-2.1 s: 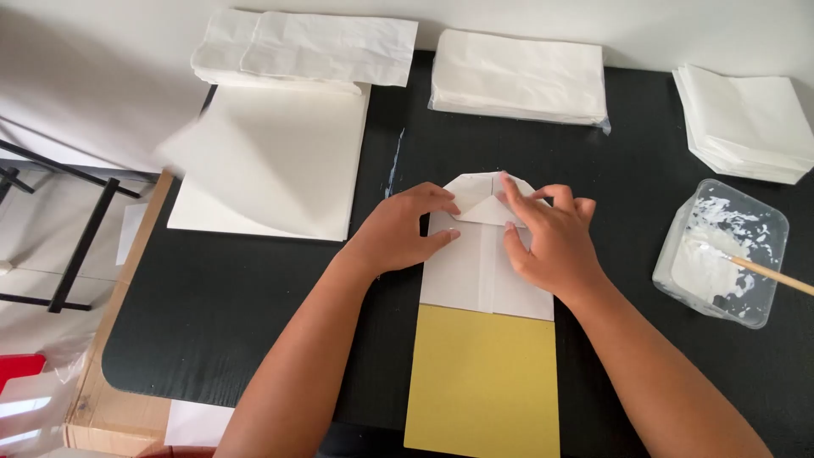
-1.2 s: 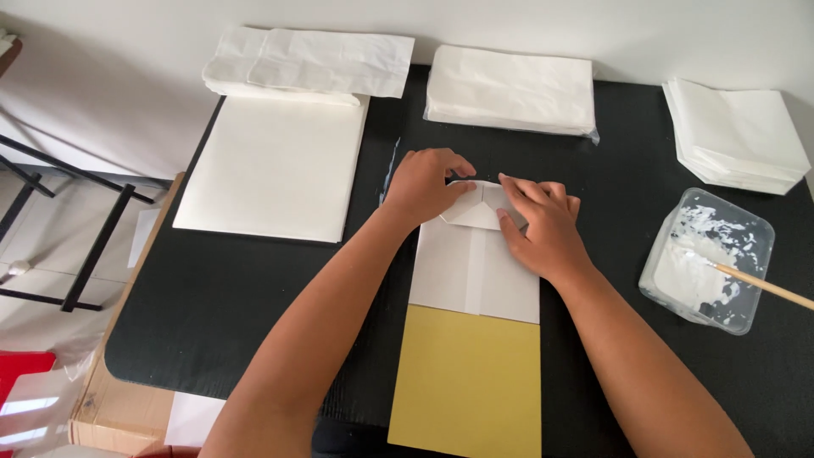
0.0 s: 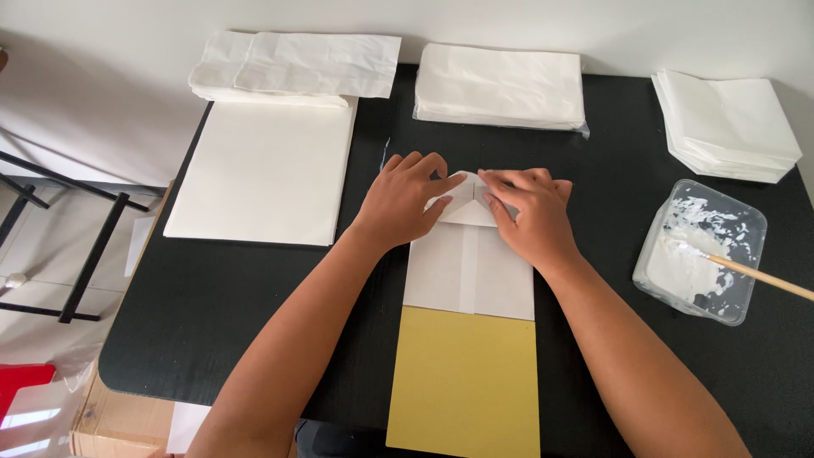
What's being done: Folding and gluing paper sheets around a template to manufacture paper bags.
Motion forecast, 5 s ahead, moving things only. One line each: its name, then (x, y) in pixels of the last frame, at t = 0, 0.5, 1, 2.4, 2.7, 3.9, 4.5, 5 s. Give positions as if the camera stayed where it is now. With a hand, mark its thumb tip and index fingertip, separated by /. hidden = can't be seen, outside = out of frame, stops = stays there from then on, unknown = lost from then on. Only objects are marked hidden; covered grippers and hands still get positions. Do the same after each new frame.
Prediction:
left hand: (447, 201)/(460, 182) (458, 203)/(459, 174) (442, 193)/(439, 169) (469, 240)/(476, 216) (474, 240)/(475, 213) (476, 237)/(479, 211) (455, 320)/(463, 292) (428, 314)/(432, 292)
right hand: (488, 199)/(479, 181) (487, 206)/(485, 168) (486, 206)/(489, 164) (506, 235)/(511, 236) (534, 271)/(523, 243) outside outside outside

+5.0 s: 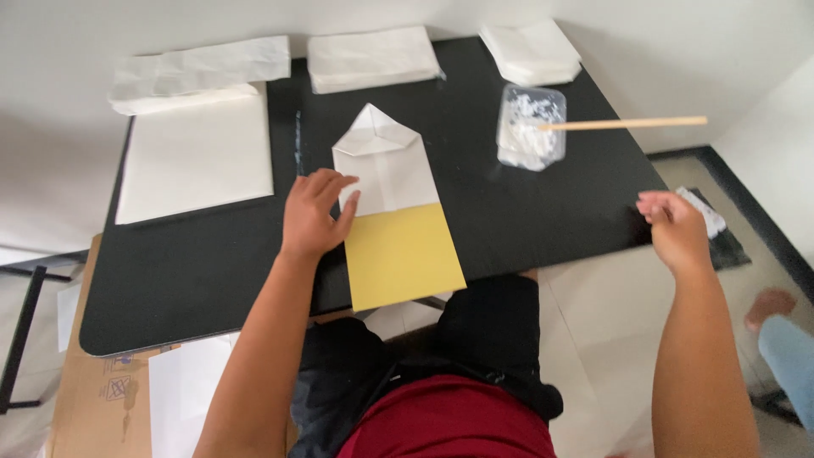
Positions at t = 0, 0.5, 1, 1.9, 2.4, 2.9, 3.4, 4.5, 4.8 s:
wooden glue stick: (617, 123) (617, 123) (626, 39) (630, 85) (647, 95) (646, 96) (542, 52) (437, 48) (435, 54)
left hand: (356, 193)/(355, 179) (374, 205)/(378, 192) (381, 152)/(388, 141) (379, 166)/(384, 155) (379, 164)/(387, 158) (387, 166)/(392, 152) (386, 149)/(374, 128) (403, 142)/(383, 120) (407, 150)/(392, 132)
right hand: (659, 207)/(640, 199) (592, 145)/(603, 120) (588, 32)/(584, 48) (586, 73)/(589, 75) (640, 61)/(638, 74) (645, 60)/(646, 77) (560, 7)/(557, 12) (392, 43)/(392, 45) (394, 50)/(394, 47)

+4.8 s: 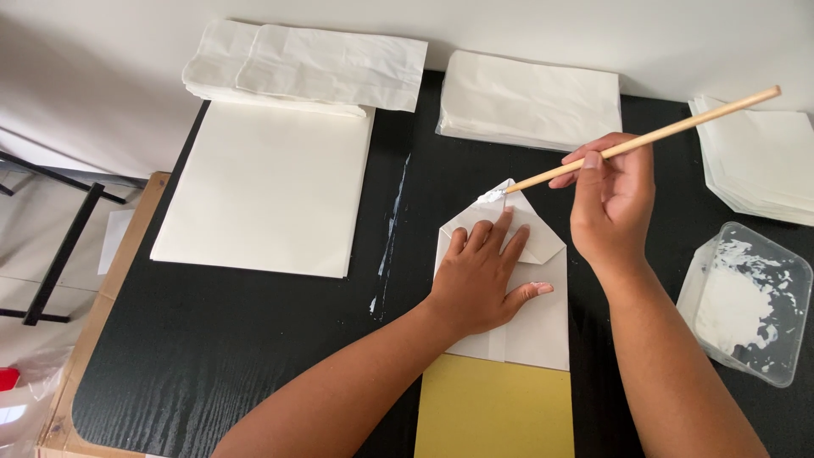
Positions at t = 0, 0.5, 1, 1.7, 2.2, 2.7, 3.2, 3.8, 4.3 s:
wooden glue stick: (632, 144) (635, 149) (632, 155) (635, 144) (659, 145) (652, 156) (655, 149) (656, 143) (659, 143)
right hand: (594, 154)/(596, 148) (594, 157)/(594, 153) (587, 162)/(588, 160) (594, 154)/(601, 151) (613, 148)/(621, 149) (600, 160)/(618, 152) (605, 151)/(622, 149) (623, 139)/(638, 144) (623, 143)/(635, 144)

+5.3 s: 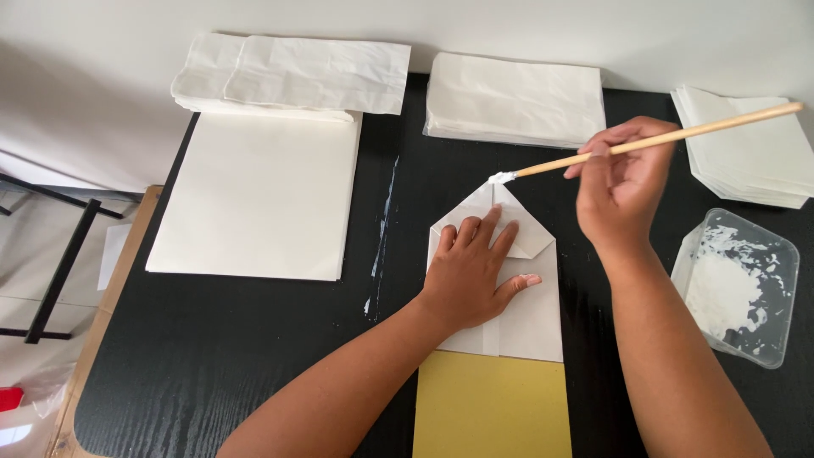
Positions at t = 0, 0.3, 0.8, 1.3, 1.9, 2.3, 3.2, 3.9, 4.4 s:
wooden glue stick: (646, 142) (654, 142) (643, 137) (638, 140) (658, 125) (668, 124) (661, 129) (653, 122) (663, 123)
right hand: (601, 141)/(620, 137) (606, 142)/(623, 137) (598, 142)/(612, 135) (591, 149)/(605, 138) (617, 123)/(636, 128) (624, 121)/(644, 129) (606, 138)/(621, 136) stops

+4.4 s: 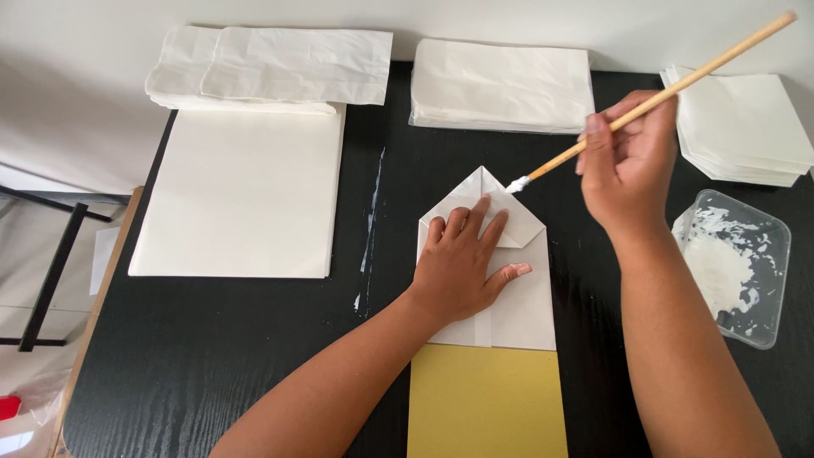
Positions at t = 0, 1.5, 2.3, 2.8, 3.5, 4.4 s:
white paper bag wrapped around a yellow template: (483, 265) (483, 265) (498, 279) (499, 278) (484, 271) (481, 265)
wooden glue stick: (651, 103) (749, 160) outside outside (791, 254) (791, 254)
left hand: (525, 267)/(502, 214) (523, 265)/(503, 213) (521, 268)/(508, 217) (519, 264)/(505, 222) (503, 261)/(496, 235) (479, 249)/(483, 227)
right hand: (595, 114)/(613, 115) (752, 132)/(785, 131) outside outside outside (514, 201)/(509, 165)

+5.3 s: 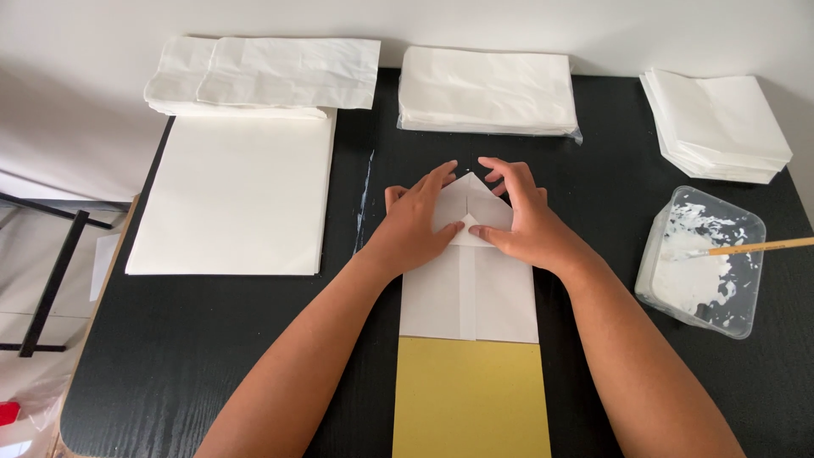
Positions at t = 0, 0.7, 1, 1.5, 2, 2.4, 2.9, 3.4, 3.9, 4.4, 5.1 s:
left hand: (455, 229)/(455, 165) (455, 230)/(470, 191) (459, 228)/(473, 202) (459, 225)/(469, 206) (459, 228)/(470, 212) (460, 236)/(469, 218) (450, 233)/(443, 197) (462, 241)/(464, 220) (461, 242)/(465, 221) (458, 242)/(465, 219) (458, 245)/(464, 226)
right hand: (480, 236)/(480, 165) (476, 233)/(477, 175) (477, 234)/(477, 177) (474, 233)/(470, 185) (475, 239)/(476, 204) (475, 236)/(478, 229) (479, 245)/(485, 243) (488, 241)/(486, 236) (502, 235)/(491, 226) (512, 221)/(501, 212) (499, 230)/(493, 225)

